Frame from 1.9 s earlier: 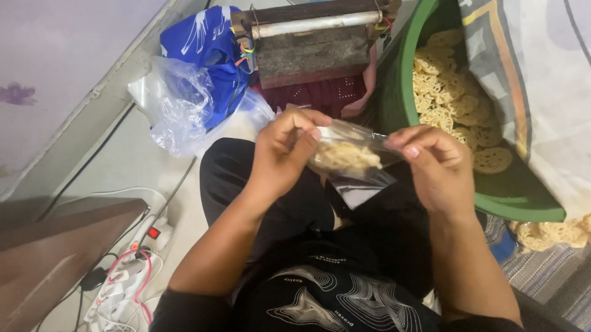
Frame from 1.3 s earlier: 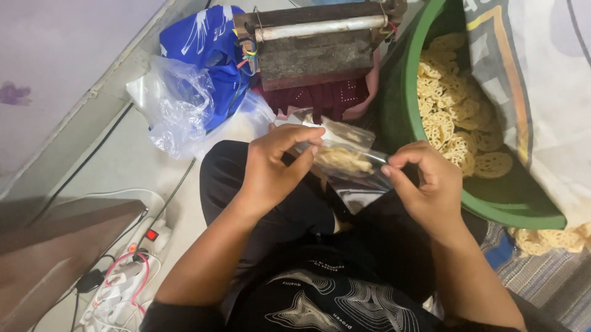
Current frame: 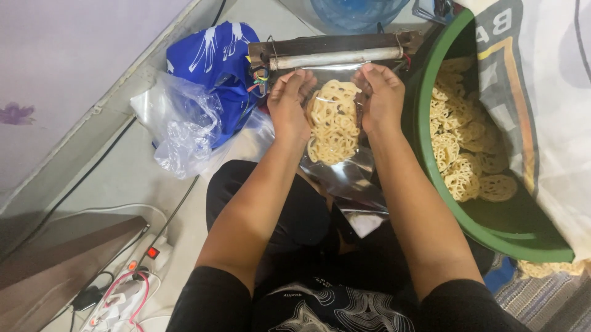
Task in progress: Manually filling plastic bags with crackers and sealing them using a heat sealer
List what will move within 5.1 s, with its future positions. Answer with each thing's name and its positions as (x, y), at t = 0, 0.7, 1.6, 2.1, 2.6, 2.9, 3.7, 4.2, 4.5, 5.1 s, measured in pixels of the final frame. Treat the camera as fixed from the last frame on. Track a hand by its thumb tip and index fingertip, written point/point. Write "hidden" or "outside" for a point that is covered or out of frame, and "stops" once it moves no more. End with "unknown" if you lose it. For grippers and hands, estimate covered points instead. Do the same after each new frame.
clear plastic bag of crackers: (334, 118) (334, 142) (352, 222) (354, 212) hidden hidden hidden hidden hidden hidden
small clear plastic bag: hidden hidden hidden hidden (369, 211) (369, 211) (371, 206) (335, 178) (335, 180) (334, 185)
pair of round lattice crackers: hidden hidden hidden hidden hidden hidden (426, 161) (440, 148) (436, 148) (493, 113)
left hand: (302, 74)/(300, 74) (312, 108)/(314, 111) (363, 234)/(357, 201) (314, 218)/(337, 170) (379, 238)/(382, 224) (375, 237)/(370, 221) (362, 209)/(368, 208) (319, 172)/(319, 170) (322, 175)/(319, 173) (302, 175)/(312, 183)
right hand: (367, 66)/(366, 68) (376, 102)/(383, 88) (346, 240)/(356, 230) (368, 236)/(366, 206) outside (520, 134)/(513, 126) (427, 169)/(436, 151) (451, 142)/(450, 128) (444, 152)/(444, 137) (518, 120)/(521, 110)

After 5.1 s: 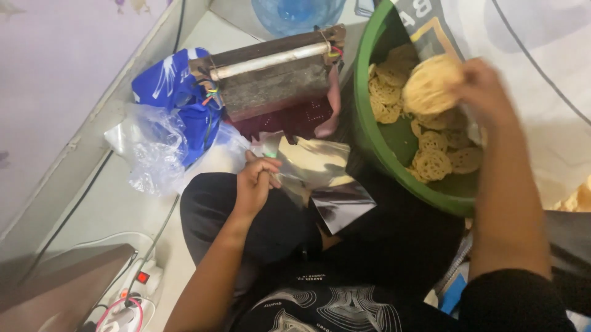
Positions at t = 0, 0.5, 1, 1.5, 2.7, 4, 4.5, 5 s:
small clear plastic bag: (297, 175) (316, 180) (313, 182) (329, 186) (316, 182) (329, 210) (333, 209) (331, 204)
pair of round lattice crackers: (433, 85) (354, 144) (314, 160) (327, 149) (314, 178) (327, 216) (327, 221) (328, 208)
left hand: (264, 171)/(274, 176) (291, 177)/(304, 175) (308, 182)/(311, 165) (317, 197)/(330, 175) (301, 186)/(308, 163) (318, 237)/(322, 210) (325, 231)/(329, 216) (327, 222)/(326, 181)
right hand: (455, 87)/(456, 77) (367, 155)/(384, 125) (322, 179)/(314, 166) (326, 183)/(329, 148) (321, 185)/(318, 171) (338, 197)/(334, 187) (483, 140)/(458, 148) (344, 195)/(344, 177)

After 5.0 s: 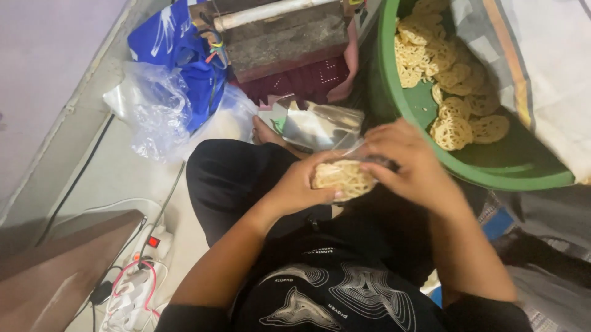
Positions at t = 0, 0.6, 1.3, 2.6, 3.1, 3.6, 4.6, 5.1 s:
small clear plastic bag: (345, 175) (295, 143) (258, 146) (257, 143) (254, 145) (254, 143) (258, 142) (300, 158)
pair of round lattice crackers: (343, 180) (293, 149) (254, 155) (254, 152) (251, 154) (253, 154) (256, 153) (300, 166)
round lattice cracker: hidden hidden hidden (396, 107) (398, 117) (402, 105) (403, 101) (426, 61)
left hand: (340, 194)/(339, 151) (302, 168)/(293, 134) (240, 149)/(245, 119) (238, 147)/(245, 118) (234, 147)/(241, 120) (238, 148)/(244, 119) (241, 148)/(248, 119) (299, 171)/(294, 134)
right hand: (361, 166)/(362, 147) (405, 75)/(399, 77) (425, 129)/(431, 117) (402, 112)/(391, 92) (403, 116)/(402, 100) (407, 108)/(413, 95) (407, 110)/(412, 101) (437, 62)/(432, 49)

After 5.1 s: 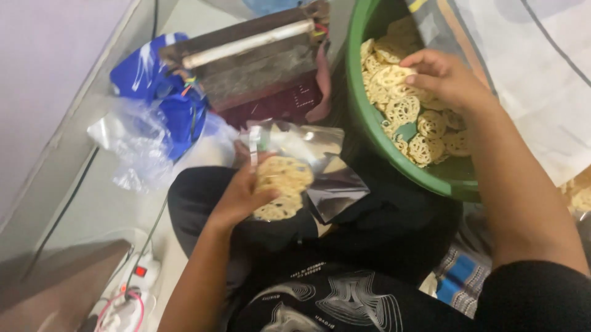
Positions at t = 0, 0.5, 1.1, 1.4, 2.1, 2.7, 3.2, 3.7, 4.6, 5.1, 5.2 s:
small clear plastic bag: (281, 179) (306, 207) (309, 201) (311, 201) (316, 202) (321, 199) (317, 191) (314, 210) (335, 230) (333, 202) (333, 196)
pair of round lattice crackers: (281, 187) (299, 216) (301, 207) (303, 207) (308, 210) (316, 204) (311, 196) (307, 225) (325, 240) (327, 212) (328, 205)
round lattice cracker: (395, 80) (316, 193) (314, 193) (316, 193) (321, 193) (326, 197) (317, 184) (316, 195) (335, 225) (330, 203) (332, 196)
left hand: (279, 192)/(274, 156) (306, 221)/(305, 177) (312, 219)/(308, 177) (313, 218)/(311, 174) (316, 212)/(315, 180) (317, 206)/(321, 185) (307, 201)/(307, 173) (310, 206)/(314, 170) (328, 230)/(340, 205) (322, 212)/(331, 192) (324, 203)/(331, 185)
right hand: (406, 81)/(401, 69) (329, 191)/(324, 177) (330, 186)/(320, 174) (333, 187)/(320, 176) (334, 191)/(331, 182) (334, 195)/(330, 185) (416, 252)/(408, 240) (388, 224)/(378, 216) (414, 124)/(411, 119) (412, 137)/(405, 136) (404, 144)/(403, 142)

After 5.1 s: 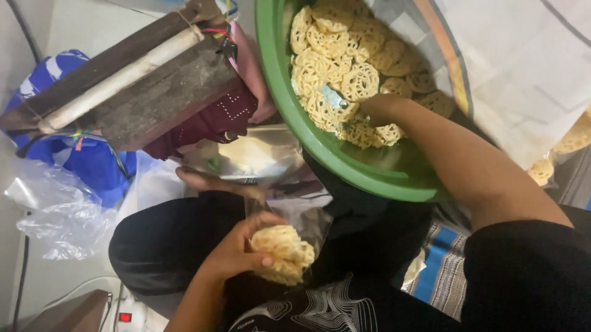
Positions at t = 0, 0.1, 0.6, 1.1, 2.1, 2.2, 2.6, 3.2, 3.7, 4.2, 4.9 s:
small clear plastic bag: (286, 243) (286, 236) (265, 201) (270, 228) (261, 278) (262, 279) (253, 292) (249, 258) (229, 272) (220, 264) (170, 182)
pair of round lattice crackers: (282, 257) (281, 250) (263, 212) (264, 234) (257, 286) (259, 289) (249, 305) (247, 269) (228, 283) (220, 272) (178, 199)
round lattice cracker: (284, 243) (285, 235) (262, 194) (271, 225) (262, 271) (264, 270) (258, 283) (250, 249) (235, 271) (225, 266) (162, 170)
small cracker piece: (349, 112) (349, 113) (347, 94) (297, 212) (284, 250) (291, 251) (282, 274) (269, 234) (257, 259) (249, 258) (176, 148)
left hand: (274, 262)/(284, 228) (274, 252)/(283, 219) (255, 211)/(249, 176) (273, 242)/(254, 209) (261, 286)/(250, 248) (259, 284)/(250, 247) (255, 289)/(247, 246) (237, 274)/(226, 229) (163, 287)/(171, 261) (162, 267)/(161, 264) (92, 163)/(100, 168)
right hand: (375, 120)/(367, 118) (367, 130)/(366, 125) (350, 97)/(344, 90) (306, 203)/(312, 202) (289, 251)/(302, 241) (294, 259)/(310, 247) (270, 274)/(273, 254) (296, 218)/(280, 191) (286, 216)/(281, 210) (279, 228)/(275, 231) (180, 113)/(182, 110)

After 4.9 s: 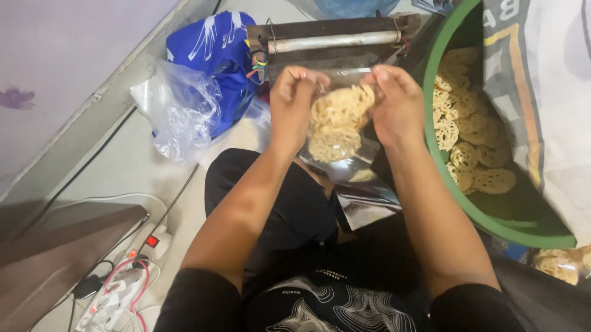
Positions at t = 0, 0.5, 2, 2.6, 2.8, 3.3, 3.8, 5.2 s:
small clear plastic bag: (340, 118) (334, 102) (370, 178) (413, 218) hidden hidden hidden hidden
pair of round lattice crackers: (336, 133) (332, 116) (364, 187) (410, 221) hidden hidden hidden hidden
round lattice cracker: (342, 106) (334, 86) (377, 169) (420, 214) hidden hidden hidden hidden
small cracker piece: (366, 94) (353, 72) (406, 157) hidden hidden hidden hidden hidden
small clear plastic bag: hidden hidden hidden hidden (382, 196) (373, 206) (368, 203) (284, 221)
stack of round lattice crackers: hidden hidden hidden hidden hidden (485, 178) (482, 173) (478, 143)
left hand: (311, 76)/(312, 82) (302, 56)/(303, 58) (326, 147)/(330, 145) (407, 227)/(410, 179) (391, 232)/(389, 201) (362, 218)/(373, 214) (365, 220)/(370, 217) (280, 206)/(273, 179)
right hand: (379, 73)/(378, 73) (364, 49)/(365, 55) (438, 181)/(422, 161) (423, 238)/(417, 215) outside (475, 184)/(480, 179) (486, 179)/(493, 174) (497, 162)/(500, 124)

